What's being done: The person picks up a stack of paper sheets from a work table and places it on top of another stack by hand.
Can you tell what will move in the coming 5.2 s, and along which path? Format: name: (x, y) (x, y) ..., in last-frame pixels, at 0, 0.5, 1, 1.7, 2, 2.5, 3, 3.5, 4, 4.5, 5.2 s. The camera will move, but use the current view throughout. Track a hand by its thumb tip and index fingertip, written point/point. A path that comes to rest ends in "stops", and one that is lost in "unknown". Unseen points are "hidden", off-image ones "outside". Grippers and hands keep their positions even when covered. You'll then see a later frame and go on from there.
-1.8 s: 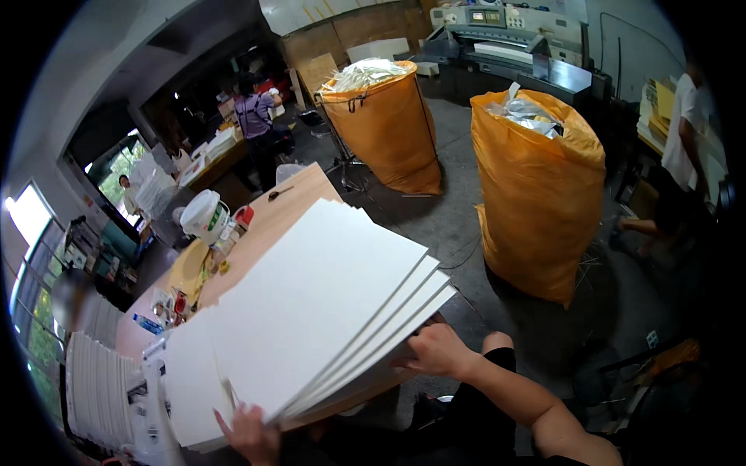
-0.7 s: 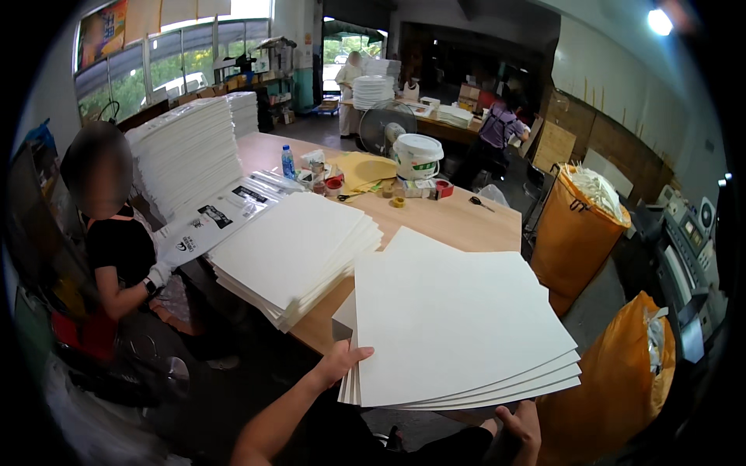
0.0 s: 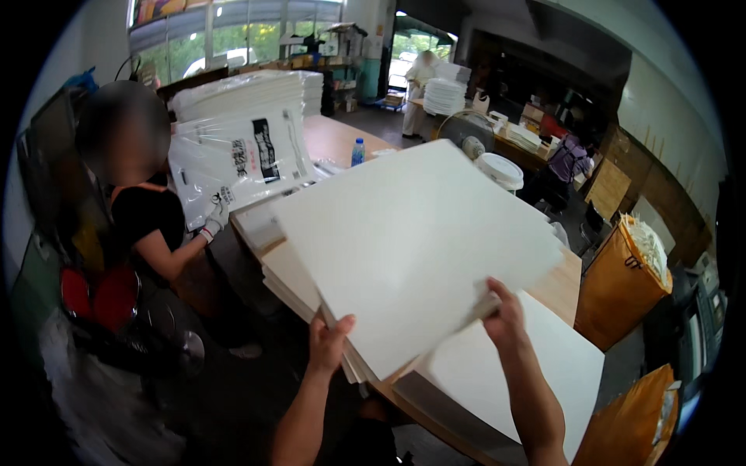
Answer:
fanned batch of white paper sheets: (414, 250) (345, 259) (353, 248) (374, 263) stops
left hand: (350, 319)/(347, 299) (300, 303)/(303, 297) (294, 286)/(313, 288) (399, 344)/(403, 327) (396, 346)/(401, 329) (383, 346)/(385, 333) (391, 349)/(396, 340) (397, 343)/(405, 327) (394, 332)/(400, 322) (538, 432)/(544, 429) (537, 445)/(555, 429)
right hand: (492, 281)/(488, 280) (387, 276)/(390, 284) (384, 299)/(390, 284) (561, 448)/(562, 436) (561, 452)/(567, 438) (565, 455)/(567, 440) (566, 455)/(565, 440) (563, 453)/(566, 439) (557, 454)/(563, 439) (558, 453)/(562, 439) (592, 434)/(580, 446)

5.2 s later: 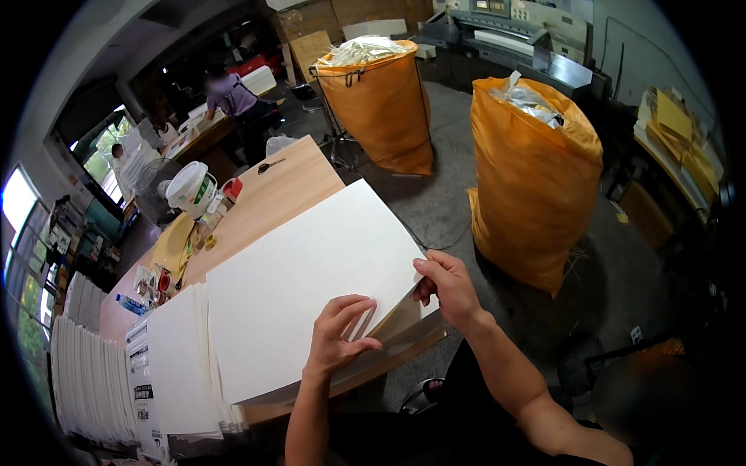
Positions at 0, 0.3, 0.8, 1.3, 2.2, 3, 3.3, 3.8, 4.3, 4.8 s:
left hand: (381, 332)/(373, 304) (379, 336)/(369, 305) (372, 329)/(360, 296) (386, 338)/(371, 311) (378, 332)/(374, 309) (376, 336)/(372, 309) (403, 333)/(412, 304) (397, 318)/(388, 297) (393, 313)/(389, 276) (378, 309)/(389, 292)
right hand: (418, 260)/(424, 281) (417, 260)/(424, 280) (420, 254)/(427, 280) (411, 256)/(417, 278) (410, 260)/(419, 280) (424, 297)/(439, 302) (417, 340)/(415, 318) (408, 332)/(411, 310) (452, 287)/(470, 292) (422, 265)/(436, 280)

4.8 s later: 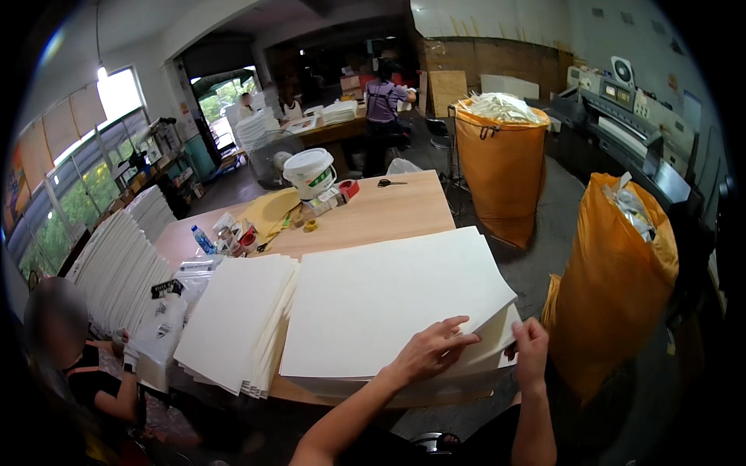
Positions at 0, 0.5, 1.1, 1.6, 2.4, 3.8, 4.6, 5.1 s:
fanned batch of white paper sheets: (390, 303) (412, 299) (419, 298) (418, 301) (421, 300) stops
left hand: (460, 347)/(477, 336) (465, 372)/(471, 343) (457, 356)/(481, 339) (461, 351)/(478, 341) (458, 353)/(474, 341) (458, 371)/(492, 351) (463, 343)/(493, 338) (470, 371)/(485, 341)
right hand: (512, 324)/(516, 340) (514, 318)/(512, 335) (504, 324)/(506, 342) (504, 323)/(505, 342) (513, 320)/(510, 339) (473, 380)/(474, 358) (513, 328)/(511, 346) (517, 324)/(515, 343)

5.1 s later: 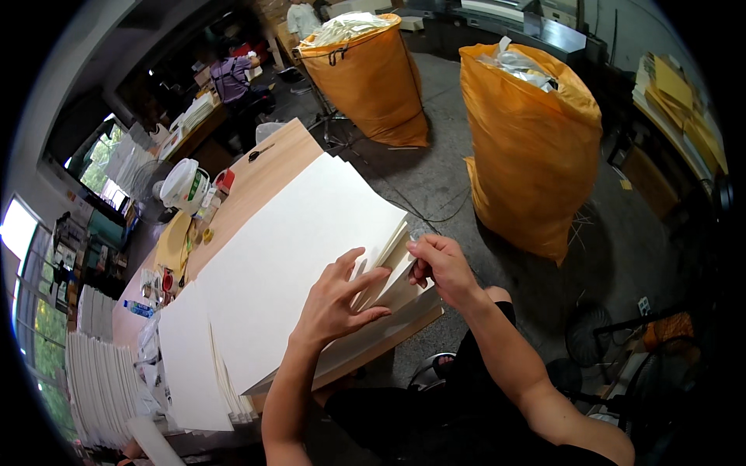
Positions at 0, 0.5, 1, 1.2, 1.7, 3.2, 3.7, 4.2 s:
fanned batch of white paper sheets: (295, 262) (298, 260) (299, 258) (299, 260) (294, 258) (302, 256) (317, 260) (315, 258)
left hand: (388, 311)/(385, 274) (374, 303)/(390, 274) (383, 309)/(382, 280) (379, 310)/(383, 278) (368, 292)/(381, 271) (379, 309)/(384, 276) (384, 315)/(403, 283) (375, 308)/(377, 271)
right hand: (412, 241)/(420, 262) (423, 240)/(427, 267) (411, 244)/(417, 264) (411, 246)/(415, 266) (407, 255)/(417, 273) (402, 311)/(392, 286) (403, 311)/(395, 294) (411, 294)/(412, 283)

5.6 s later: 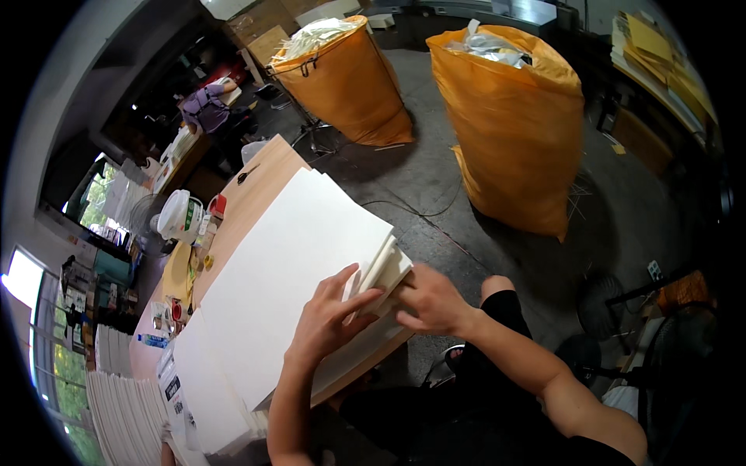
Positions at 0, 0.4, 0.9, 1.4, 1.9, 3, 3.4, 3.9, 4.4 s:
fanned batch of white paper sheets: (294, 274) (286, 276) (283, 281) (280, 282) (288, 275) stops
left hand: (368, 320)/(381, 290) (374, 305)/(362, 265) (371, 306)/(349, 267) (358, 297)/(380, 275) (378, 323)/(369, 284) (360, 309)/(372, 283) (365, 309)/(370, 290) (375, 320)/(369, 288) (357, 303)/(370, 284)
right hand: (399, 300)/(402, 286) (397, 312)/(390, 294) (412, 284)/(419, 277) (395, 260)/(413, 271) (390, 254)/(405, 269) (400, 261)/(410, 275) (386, 259)/(401, 273) stops

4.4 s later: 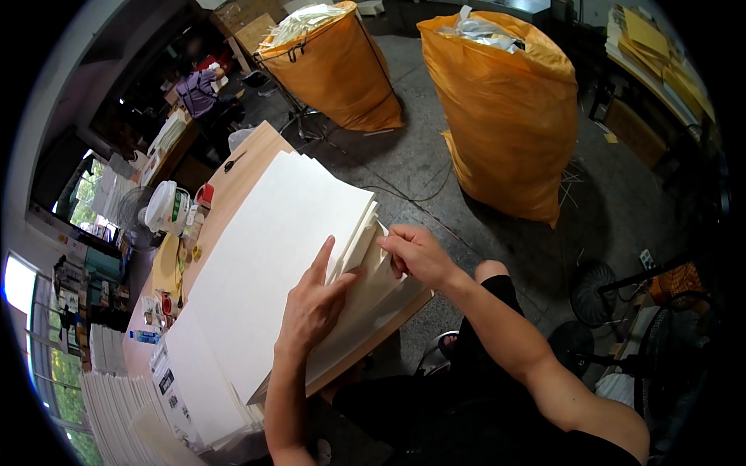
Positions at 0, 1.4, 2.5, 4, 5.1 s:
fanned batch of white paper sheets: (277, 259) (285, 263) (291, 299) (197, 384) (185, 386)
left hand: (349, 289)/(362, 269) (370, 303)/(381, 275) (278, 419)/(273, 409) (234, 436)/(235, 424) (339, 307)/(337, 291)
right hand: (379, 239)/(394, 256) (384, 316)/(378, 292) (389, 328)/(386, 293) (188, 358)/(191, 342) (411, 245)/(403, 238)

